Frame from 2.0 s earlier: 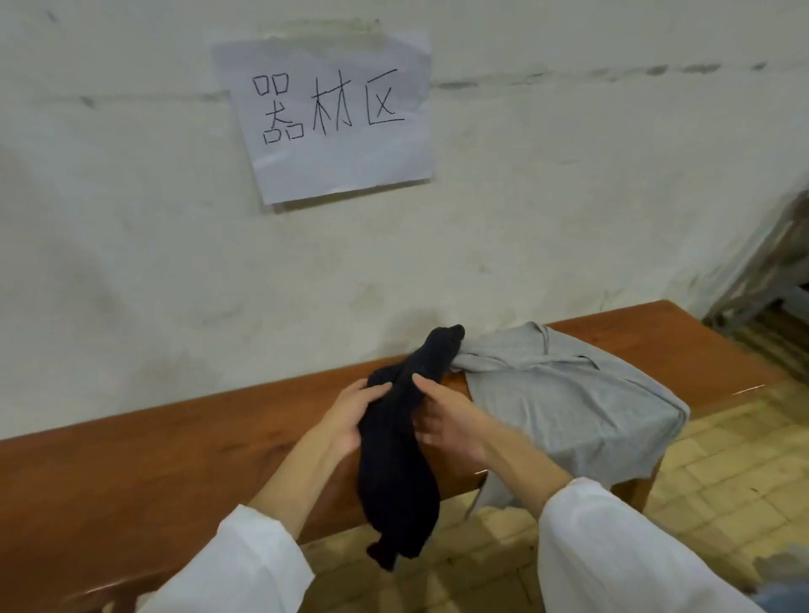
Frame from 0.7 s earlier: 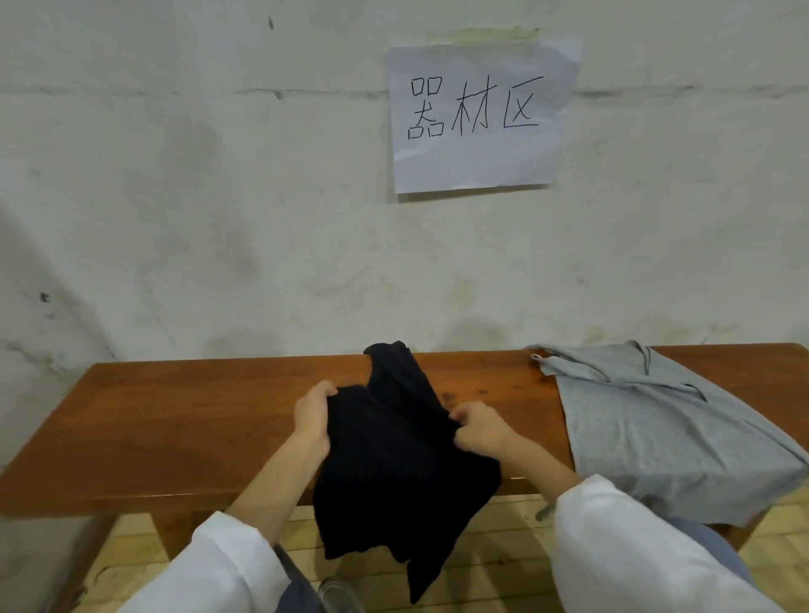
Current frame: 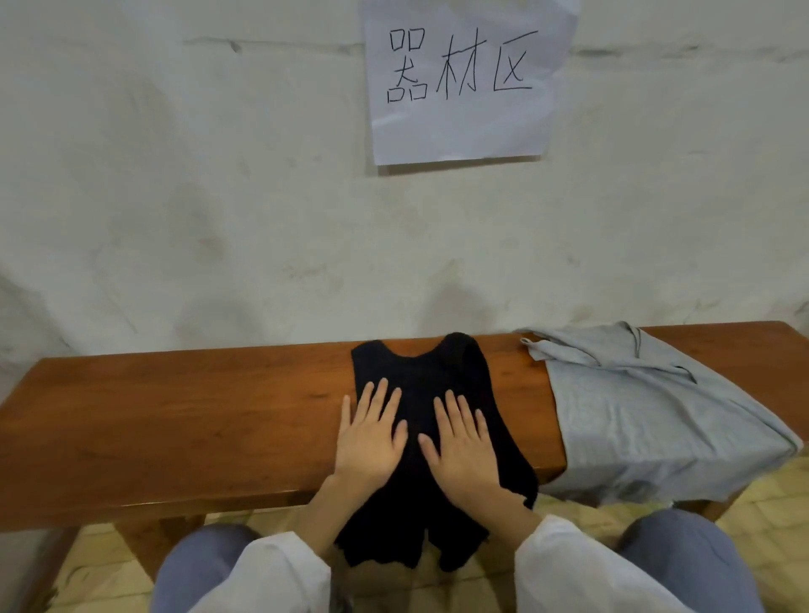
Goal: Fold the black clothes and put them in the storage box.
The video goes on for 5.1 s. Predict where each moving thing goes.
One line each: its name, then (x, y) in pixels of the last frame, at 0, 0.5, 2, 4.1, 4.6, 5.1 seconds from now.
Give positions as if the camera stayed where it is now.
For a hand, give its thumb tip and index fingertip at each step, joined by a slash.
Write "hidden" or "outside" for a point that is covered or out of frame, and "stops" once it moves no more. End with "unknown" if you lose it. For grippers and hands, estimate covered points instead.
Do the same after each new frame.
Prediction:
black tank top: (420, 449) (407, 437) (409, 429) (410, 433) (417, 468) (415, 430)
left hand: (403, 419)/(396, 385) (383, 346)/(373, 327) (341, 384)/(317, 359) (296, 552)/(291, 556) (290, 566)/(287, 563) (285, 417)/(285, 395)
right hand: (424, 423)/(439, 410) (408, 356)/(414, 330) (486, 379)/(489, 357) (523, 545)/(525, 547) (533, 538)/(550, 526) (545, 390)/(539, 387)

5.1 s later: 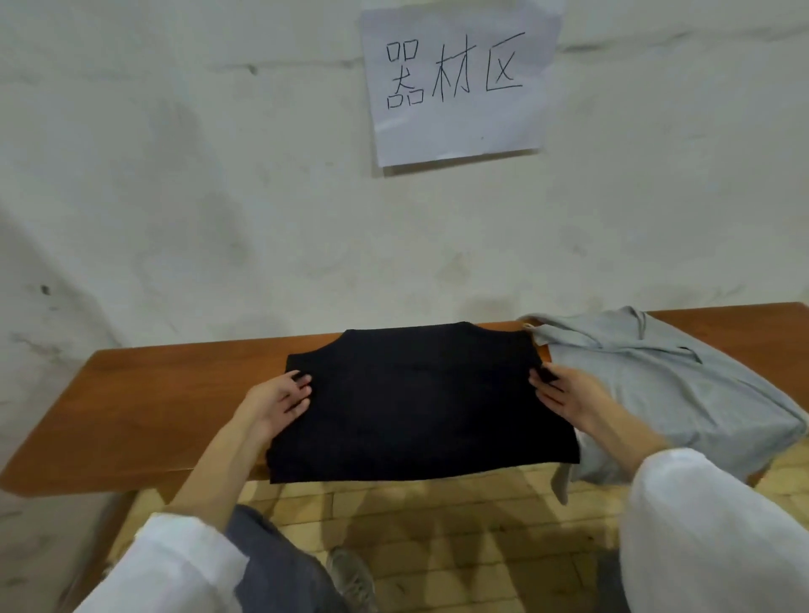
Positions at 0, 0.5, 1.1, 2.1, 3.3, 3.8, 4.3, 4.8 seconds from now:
black tank top: (420, 407) (417, 406) (422, 406) (422, 396) (411, 380) (425, 456) (424, 427) (417, 428)
left hand: (301, 395)/(302, 377) (285, 379)/(286, 377) (225, 371)/(228, 367) (362, 379)/(338, 353) (294, 406)/(314, 402) (277, 407)/(299, 415) (299, 380)/(315, 383) (330, 383)/(335, 373)
right hand: (543, 369)/(537, 366) (550, 368)/(549, 376) (596, 349)/(587, 354) (521, 348)/(526, 334) (561, 395)/(538, 391) (609, 393)/(585, 403) (546, 353)/(534, 364) (498, 372)/(501, 348)

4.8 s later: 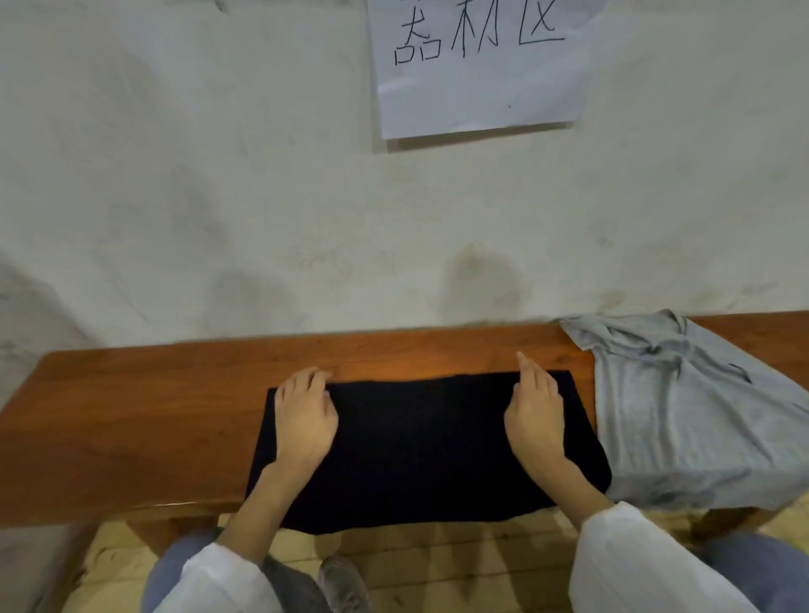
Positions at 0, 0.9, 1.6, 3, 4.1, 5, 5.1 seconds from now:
black tank top: (423, 452) (420, 443) (445, 429) (443, 481) (442, 421) (434, 415) (434, 415)
left hand: (322, 397)/(329, 384) (392, 404)/(395, 370) (431, 408)/(436, 371) (415, 484)/(416, 469) (412, 487)/(426, 449) (369, 346)/(367, 342) (372, 356)/(367, 340)
right hand: (517, 388)/(520, 360) (437, 423)/(476, 413) (461, 409)/(497, 374) (492, 473)/(494, 472) (494, 459)/(479, 432) (491, 330)/(491, 328) (489, 341)/(489, 329)

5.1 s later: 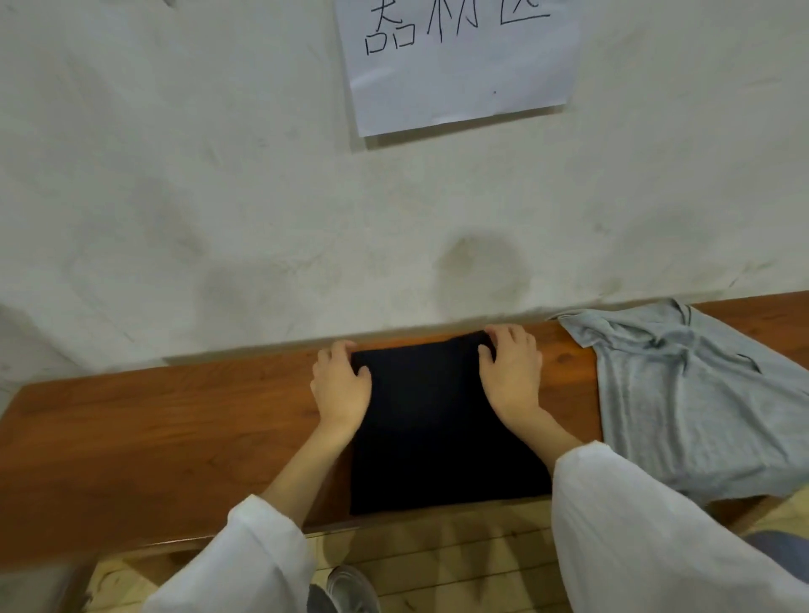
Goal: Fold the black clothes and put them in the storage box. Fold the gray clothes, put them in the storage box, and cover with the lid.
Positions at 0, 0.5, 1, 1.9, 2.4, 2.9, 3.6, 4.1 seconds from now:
black tank top: (432, 427) (438, 426) (435, 439) outside outside outside outside outside
left hand: (363, 369)/(358, 352) (435, 432)/(423, 398) (384, 452)/(363, 453) (760, 493)/(795, 485) outside outside outside outside
right hand: (486, 345)/(484, 332) (446, 429)/(457, 404) (495, 432)/(528, 429) outside outside outside outside outside

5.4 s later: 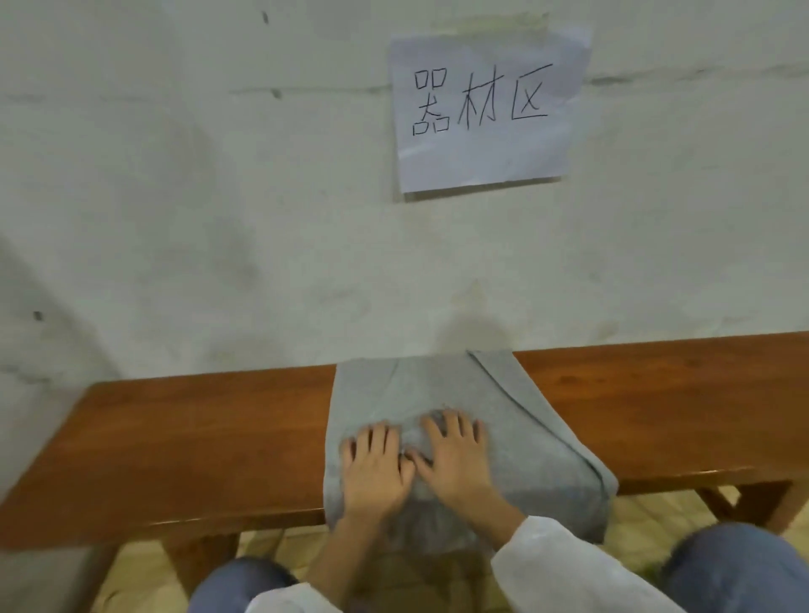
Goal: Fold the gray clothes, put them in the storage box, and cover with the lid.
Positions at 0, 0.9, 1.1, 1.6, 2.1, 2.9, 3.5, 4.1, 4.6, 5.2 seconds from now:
gray tank top: (449, 442) (447, 446) (444, 448) (445, 448) (448, 449) (449, 444) (441, 456) (445, 461) (465, 468) (454, 447)
left hand: (405, 463)/(396, 455) (430, 421)/(412, 388) (400, 402)/(380, 383) (399, 400)/(376, 369) (398, 414)/(376, 382) (471, 545)/(469, 556) (342, 579)/(340, 574) (349, 565)/(332, 581) (404, 594)/(429, 563) (336, 407)/(341, 419)
right hand: (412, 451)/(427, 437) (568, 382)/(572, 371) (501, 384)/(504, 349) (506, 369)/(527, 346) (532, 412)/(537, 390) (519, 537)/(518, 541) (557, 555)/(563, 547) (582, 571)/(584, 567) (587, 543)/(568, 525) (582, 400)/(583, 413)

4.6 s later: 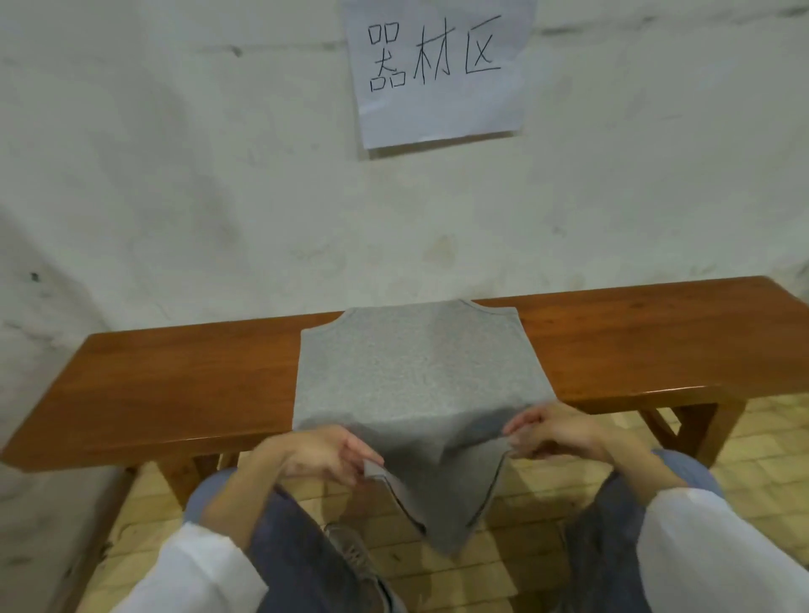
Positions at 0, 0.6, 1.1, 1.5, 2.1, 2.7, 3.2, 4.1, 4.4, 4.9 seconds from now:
gray tank top: (423, 398) (417, 376) (415, 354) (417, 363) (418, 365) (417, 368) (418, 367) (421, 365) (432, 383) (436, 393)
left hand: (356, 485)/(381, 465) (304, 344)/(310, 355) (282, 310)/(290, 313) (292, 311)/(293, 320) (309, 347)/(290, 336) (291, 402)/(286, 395) (361, 462)/(380, 408) (324, 392)/(326, 401) (316, 378)/(321, 400) (309, 366)/(319, 387)
right hand: (511, 443)/(500, 432) (525, 334)/(525, 346) (539, 292)/(530, 305) (522, 294)/(521, 311) (516, 334)/(523, 326) (546, 381)/(557, 390) (506, 444)/(483, 390) (567, 376)/(553, 375) (604, 367)/(585, 371) (597, 361)/(575, 361)

